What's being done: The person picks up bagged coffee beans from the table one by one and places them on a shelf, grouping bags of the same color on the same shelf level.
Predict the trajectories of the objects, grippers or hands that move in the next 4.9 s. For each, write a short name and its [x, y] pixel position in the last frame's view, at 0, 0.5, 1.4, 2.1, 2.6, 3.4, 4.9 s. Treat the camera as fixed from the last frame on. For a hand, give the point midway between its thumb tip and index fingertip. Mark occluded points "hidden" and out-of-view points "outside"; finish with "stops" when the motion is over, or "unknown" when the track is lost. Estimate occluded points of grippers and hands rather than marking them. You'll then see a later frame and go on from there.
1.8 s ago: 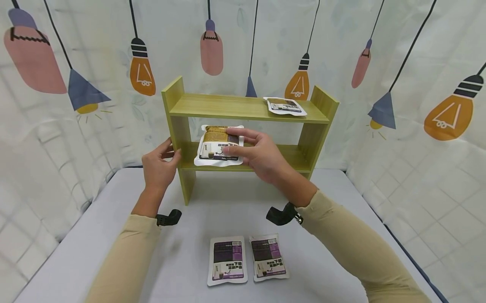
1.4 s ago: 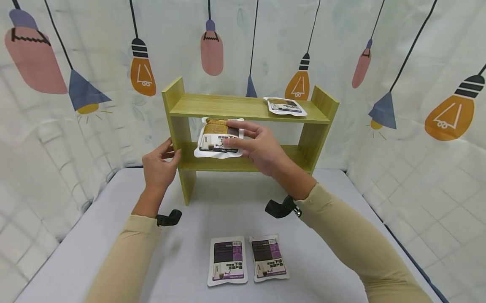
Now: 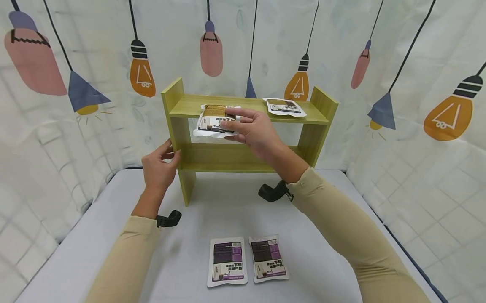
orange and white coffee bag: [217, 121] [217, 118] [215, 114] [215, 110] [216, 107] [215, 105] [212, 104]

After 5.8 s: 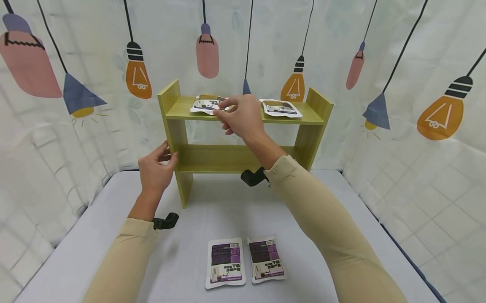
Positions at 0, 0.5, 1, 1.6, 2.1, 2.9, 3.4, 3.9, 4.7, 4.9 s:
right hand: [206, 109] [216, 120] [227, 140] [241, 169] [253, 187] [254, 223] [254, 236] [253, 247] [253, 255] [254, 256]

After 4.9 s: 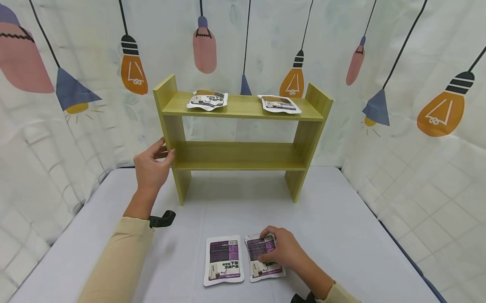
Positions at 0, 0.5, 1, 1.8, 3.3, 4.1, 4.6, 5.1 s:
purple and white coffee bag: [264, 257] [263, 257] [262, 256] [261, 250] [267, 210] [272, 191] [275, 182] [276, 178]
right hand: [252, 254] [251, 255] [250, 255] [248, 249] [258, 209] [266, 191] [268, 183] [269, 178]

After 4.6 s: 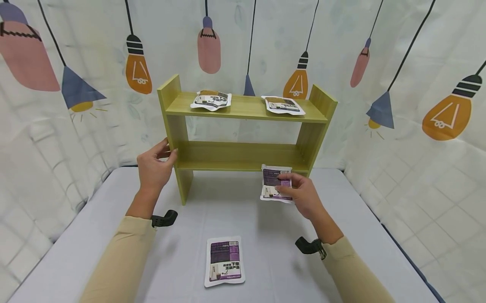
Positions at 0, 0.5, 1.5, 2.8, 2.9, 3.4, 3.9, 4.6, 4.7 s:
purple and white coffee bag: [277, 183] [278, 179] [278, 173] [277, 166] [277, 166] [277, 163] [276, 160] stops
right hand: [270, 184] [271, 179] [271, 179] [270, 173] [270, 174] [270, 171] [270, 169] stops

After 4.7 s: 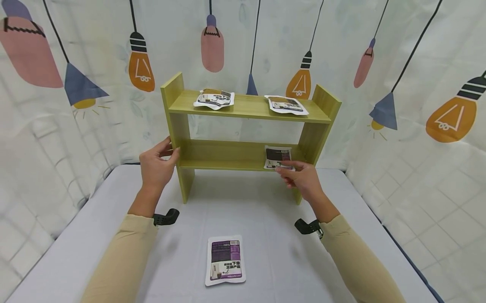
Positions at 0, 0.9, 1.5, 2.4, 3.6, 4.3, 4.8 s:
right hand: [272, 166] [275, 167] [275, 165] [275, 171] [249, 210] [230, 238] [219, 257]

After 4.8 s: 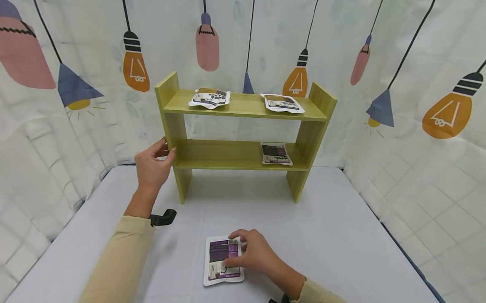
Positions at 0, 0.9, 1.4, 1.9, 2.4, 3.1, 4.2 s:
purple and white coffee bag: [224, 260] [224, 261] [224, 261] [223, 260] [223, 259] [223, 260] [220, 240]
right hand: [217, 257] [215, 259] [214, 260] [213, 260] [213, 261] [213, 260] [211, 240]

